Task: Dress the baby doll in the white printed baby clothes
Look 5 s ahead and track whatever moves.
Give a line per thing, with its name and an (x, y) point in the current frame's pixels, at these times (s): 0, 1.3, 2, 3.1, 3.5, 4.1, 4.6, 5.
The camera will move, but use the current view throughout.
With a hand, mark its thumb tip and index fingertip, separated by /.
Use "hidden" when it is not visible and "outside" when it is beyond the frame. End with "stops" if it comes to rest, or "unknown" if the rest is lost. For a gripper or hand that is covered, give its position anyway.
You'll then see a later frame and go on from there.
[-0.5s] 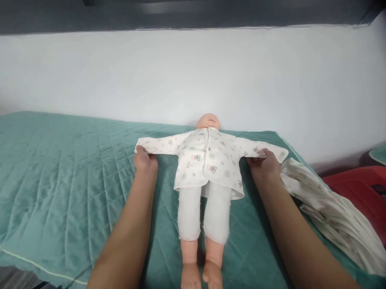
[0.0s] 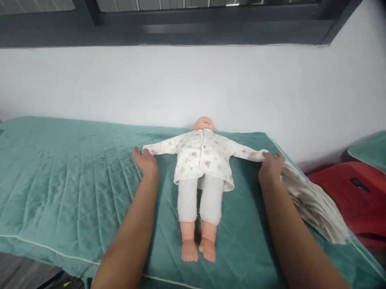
white printed baby pants: (312, 202) (312, 202) (312, 202) (312, 202) (312, 202) (284, 217) (220, 250) (187, 251)
left hand: (146, 149)/(141, 146) (171, 182)/(175, 170) (184, 168)/(187, 170) unknown
right hand: (262, 153)/(271, 148) (233, 184)/(242, 191) (229, 178)/(234, 185) (250, 175)/(251, 185) (267, 194)/(264, 196) unknown

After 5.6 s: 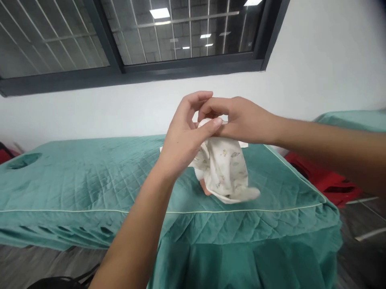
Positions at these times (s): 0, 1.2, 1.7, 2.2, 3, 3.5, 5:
white printed baby pants: (225, 165) (216, 177) (209, 176) (209, 183) (211, 195) (213, 178) (210, 169)
left hand: (225, 118)/(216, 99) (217, 151)/(216, 146) (210, 158)/(211, 155) (214, 166)/(212, 166) (222, 176)/(221, 179) (220, 151)/(217, 152) (205, 154)/(202, 154)
right hand: (203, 133)/(201, 127) (216, 160)/(213, 165) (213, 146)/(205, 151) (212, 157)/(209, 157) (227, 181)/(221, 177) (224, 165)/(221, 161) (222, 146)/(221, 143)

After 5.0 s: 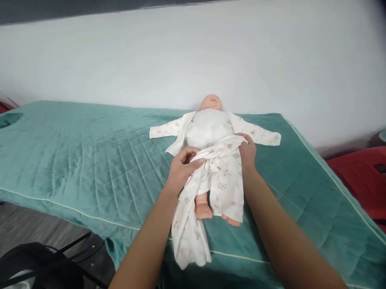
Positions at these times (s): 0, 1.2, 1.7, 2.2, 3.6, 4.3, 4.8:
white printed baby pants: (208, 186) (202, 193) (200, 191) (198, 188) (215, 181) (216, 199) (213, 206)
left hand: (205, 160)/(200, 156) (202, 160)/(203, 149) (200, 158)/(198, 153) (191, 153)/(188, 147) (213, 149)/(216, 148) (205, 197)/(208, 179) (198, 235)/(199, 221)
right hand: (237, 145)/(235, 139) (224, 166)/(223, 165) (221, 160)/(219, 155) (195, 156)/(198, 156) (211, 156)/(201, 148) (207, 176)/(205, 172) (210, 179)/(205, 179)

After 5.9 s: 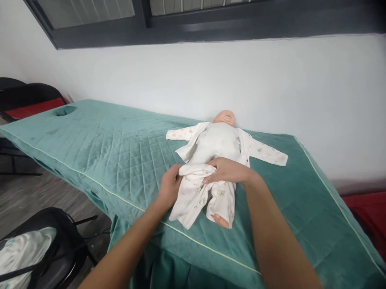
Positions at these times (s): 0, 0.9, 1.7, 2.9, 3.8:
white printed baby pants: (203, 191) (208, 184) (206, 179) (206, 179) (209, 179)
left hand: (185, 174)/(188, 172) (192, 152)/(194, 149) (195, 150)/(200, 149) (207, 151)/(203, 155) (197, 151)/(198, 149)
right hand: (204, 184)/(205, 180) (208, 164)/(205, 164) (217, 150)/(219, 155) (215, 153)/(216, 151) (235, 154)/(237, 156)

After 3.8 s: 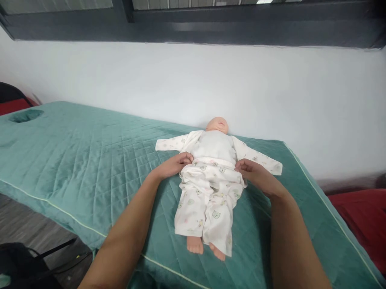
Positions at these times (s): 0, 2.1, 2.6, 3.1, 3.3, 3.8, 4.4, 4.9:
white printed baby pants: (208, 201) (209, 197) (210, 198) (209, 197) (210, 196) (208, 198) (208, 197) (211, 192)
right hand: (234, 170)/(236, 171) (230, 169)/(233, 159) (229, 168)/(232, 161) (234, 167)/(233, 162) (234, 167)/(236, 163) (229, 161)/(228, 160) (222, 153)/(228, 156) (232, 144)/(236, 151)

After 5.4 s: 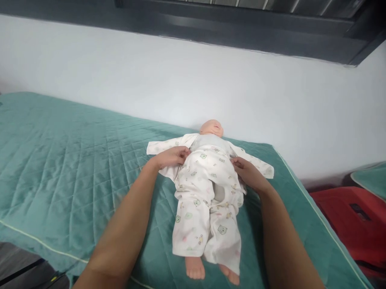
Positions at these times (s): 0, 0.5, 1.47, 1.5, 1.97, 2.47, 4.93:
left hand: (187, 164)/(191, 159) (191, 148)/(190, 148) (189, 163)/(193, 159) (189, 163)/(193, 159) (193, 161)/(193, 158) (188, 158)/(189, 157) (197, 154)/(200, 156)
right hand: (229, 165)/(230, 167) (230, 169)/(231, 166) (227, 168)/(222, 162) (227, 168)/(223, 162) (227, 168)/(224, 164) (229, 166)/(226, 166) (223, 163)/(223, 165)

